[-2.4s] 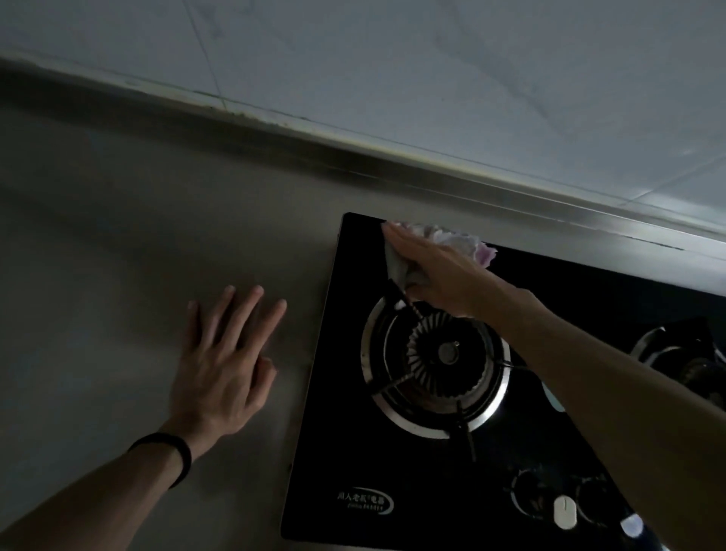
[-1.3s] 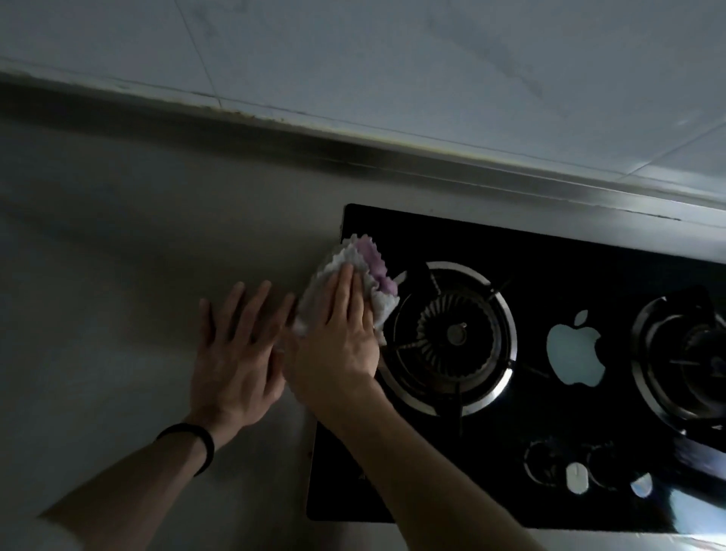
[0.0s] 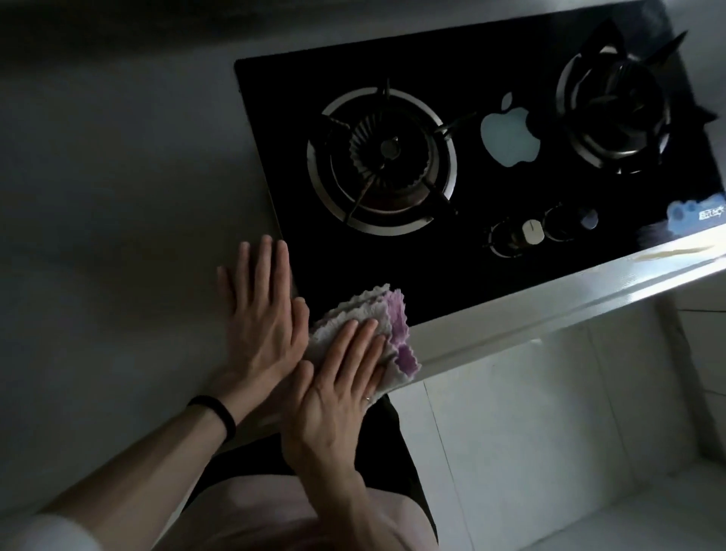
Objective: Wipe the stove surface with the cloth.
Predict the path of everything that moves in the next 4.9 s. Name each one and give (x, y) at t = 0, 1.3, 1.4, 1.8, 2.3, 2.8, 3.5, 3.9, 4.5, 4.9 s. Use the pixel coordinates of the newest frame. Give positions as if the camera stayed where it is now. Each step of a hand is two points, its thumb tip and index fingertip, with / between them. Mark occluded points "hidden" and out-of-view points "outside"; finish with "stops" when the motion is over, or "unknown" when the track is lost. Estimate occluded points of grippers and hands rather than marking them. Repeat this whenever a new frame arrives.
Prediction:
gray and pink cleaning cloth: (365, 339) (582, 279) (589, 275) (475, 284) (594, 269) (663, 246) (622, 207) (582, 170) (663, 216) (585, 264)
left hand: (294, 297)/(275, 244) (405, 314)/(413, 258) (403, 313)/(413, 258) (403, 313)/(410, 259) (500, 277)/(490, 225) (481, 268)/(470, 222) stops
right hand: (309, 362)/(357, 327) (540, 292)/(577, 260) (548, 289)/(585, 256) (449, 322)/(457, 277) (562, 293)/(579, 257) (639, 266)/(649, 231) (607, 228)/(595, 192) (575, 199)/(559, 164) (651, 234)/(652, 203) (554, 282)/(586, 254)

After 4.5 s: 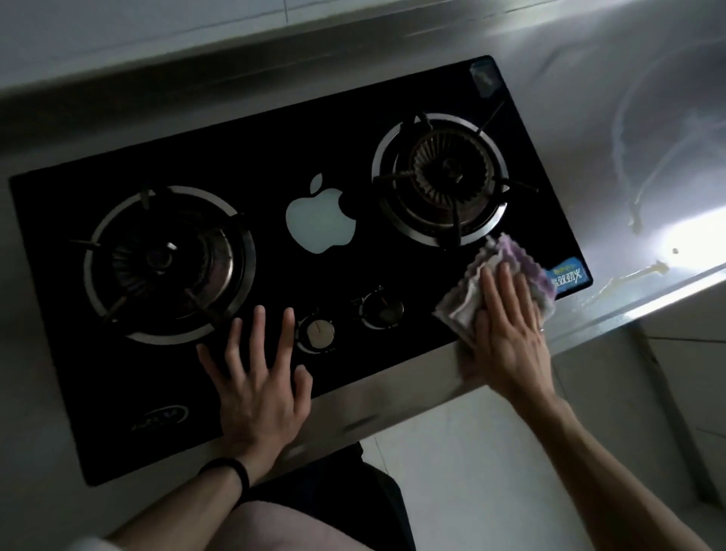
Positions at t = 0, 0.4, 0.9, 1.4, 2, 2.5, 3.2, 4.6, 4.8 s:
gray and pink cleaning cloth: (497, 292) (414, 350) (515, 326) (549, 312) (618, 279) (599, 245) (578, 218) (642, 235) (640, 235)
left hand: (297, 364)/(283, 313) (297, 364)/(283, 313) (306, 381)/(286, 319) (483, 337)/(491, 280) (471, 321)/(480, 272) (468, 323)/(480, 272) (473, 324)/(481, 274) (580, 214)/(561, 169) (557, 195)/(532, 158)
right hand: (482, 314)/(489, 276) (380, 373)/(416, 338) (488, 332)/(523, 303) (516, 324)/(546, 288) (588, 291)/(607, 254) (575, 270)/(568, 230) (550, 245)/(558, 203) (641, 278)/(622, 241) (638, 265)/(638, 222)

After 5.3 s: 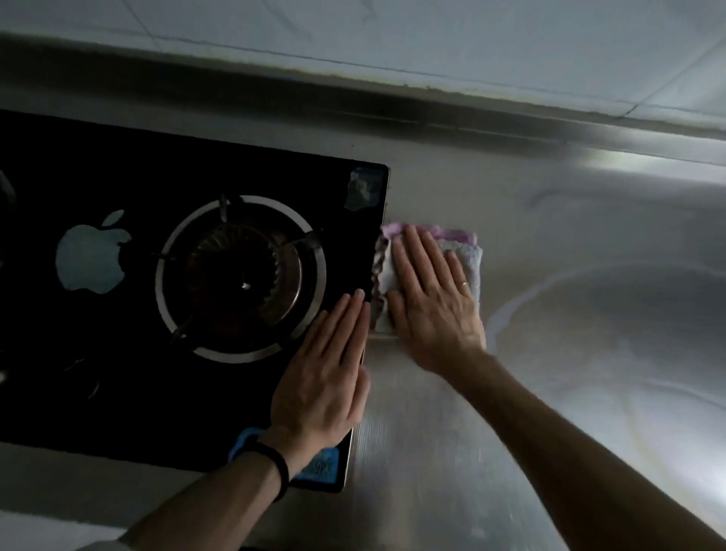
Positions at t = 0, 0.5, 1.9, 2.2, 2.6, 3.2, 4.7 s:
gray and pink cleaning cloth: (428, 279) (433, 175) (482, 212) (476, 265) (423, 474) (547, 496) (569, 202)
left hand: (361, 361)/(360, 304) (357, 363)/(363, 303) (353, 362)/(359, 301) (354, 359)/(361, 300) (359, 360)/(364, 300) (356, 361)/(360, 302) (460, 350)/(469, 292)
right hand: (393, 290)/(403, 241) (404, 186)/(413, 138) (446, 225)/(458, 179) (438, 273)/(454, 230) (375, 488)/(397, 434) (510, 488)/(565, 464) (532, 207)/(545, 164)

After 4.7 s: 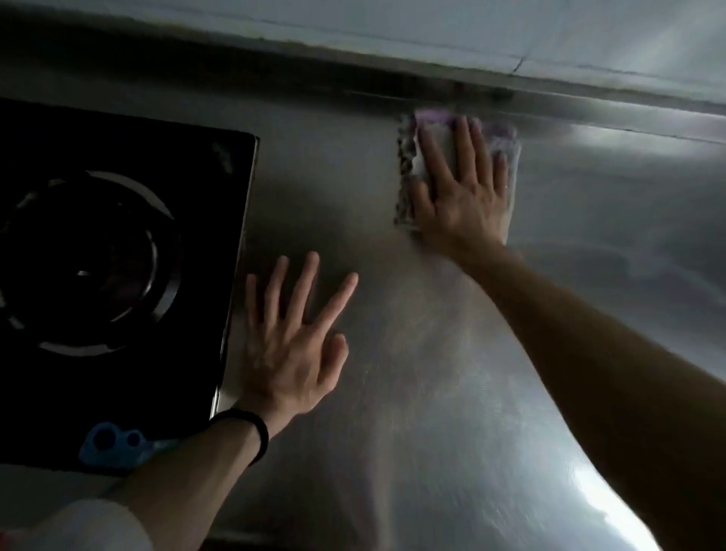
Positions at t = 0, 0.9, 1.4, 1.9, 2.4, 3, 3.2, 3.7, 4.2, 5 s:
gray and pink cleaning cloth: (457, 173) (488, 191) (455, 346) (656, 460) (363, 478) (654, 535) (580, 509) (586, 249) (581, 328) (644, 211)
left hand: (336, 335)/(345, 274) (334, 333)/(344, 273) (335, 333)/(344, 272) (333, 335)/(345, 274) (335, 332)/(347, 274) (356, 327)/(357, 267) (436, 326)/(448, 270) (450, 330)/(446, 268) stops
right hand: (416, 179)/(433, 130) (447, 204)/(461, 155) (408, 365)/(428, 313) (617, 465)/(637, 418) (308, 489)/(346, 433) (615, 539)/(651, 494) (530, 513)/(559, 461) (545, 257)/(554, 204) (536, 345)/(548, 294) (600, 218)/(613, 172)

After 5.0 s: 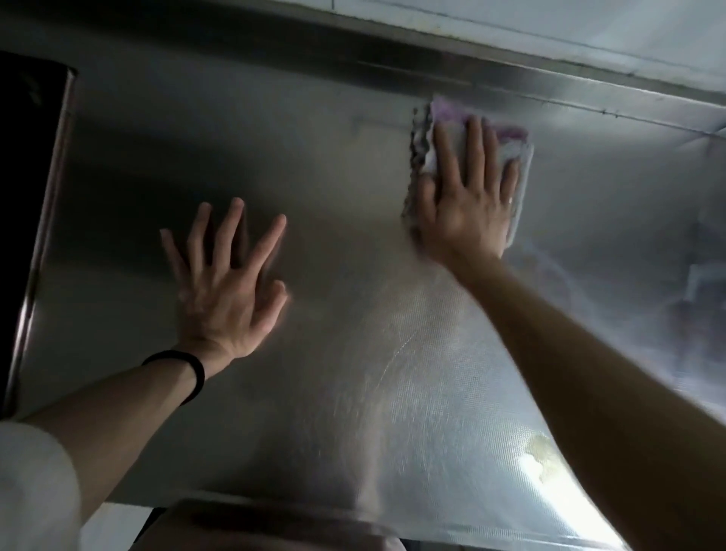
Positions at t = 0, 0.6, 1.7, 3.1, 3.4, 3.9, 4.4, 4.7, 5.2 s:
gray and pink cleaning cloth: (470, 170) (423, 424) (528, 478) (543, 290) (581, 151) (527, 429) (623, 158) (576, 334) (548, 415)
left hand: (277, 282)/(275, 218) (287, 288)/(276, 224) (390, 301)/(389, 239) (389, 300)/(387, 237) (388, 302)/(385, 238) (389, 306)/(386, 237) (387, 307)/(385, 238) (383, 304)/(384, 237) (387, 300)/(384, 238)
right hand: (426, 175)/(446, 130) (381, 442)/(396, 384) (489, 494)/(510, 440) (505, 297)/(537, 261) (546, 156)/(572, 113) (497, 456)/(509, 417) (591, 166)/(610, 124) (537, 357)/(560, 314) (510, 418)/(533, 382)

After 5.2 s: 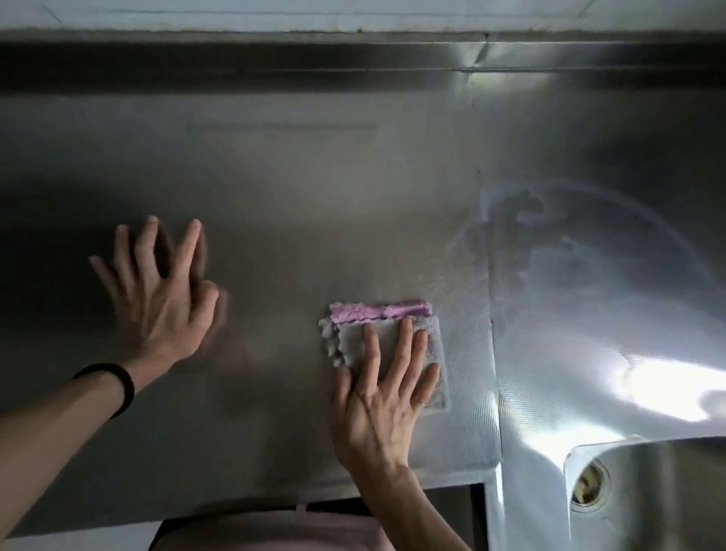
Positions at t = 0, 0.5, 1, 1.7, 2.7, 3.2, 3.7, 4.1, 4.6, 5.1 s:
gray and pink cleaning cloth: (386, 357) (558, 388) (460, 375) (466, 242) (406, 408) (426, 417) (379, 417) (637, 355) (710, 342) (723, 351)
left hand: (207, 283)/(187, 226) (350, 253)/(353, 197) (355, 259)/(351, 201) (353, 259)/(349, 201) (354, 258)/(351, 201) (359, 259)/(353, 202) (356, 259)/(352, 203) (370, 257)/(360, 200) (484, 260)/(486, 206) (486, 259)/(485, 205)
right hand: (348, 368)/(371, 329) (526, 395)/(551, 356) (427, 395)/(444, 346) (431, 259)/(446, 217) (370, 430)/(394, 385) (385, 417)/(424, 387) (349, 438)/(367, 393) (615, 364)/(632, 327) (675, 339)/(706, 315) (696, 358)/(712, 323)

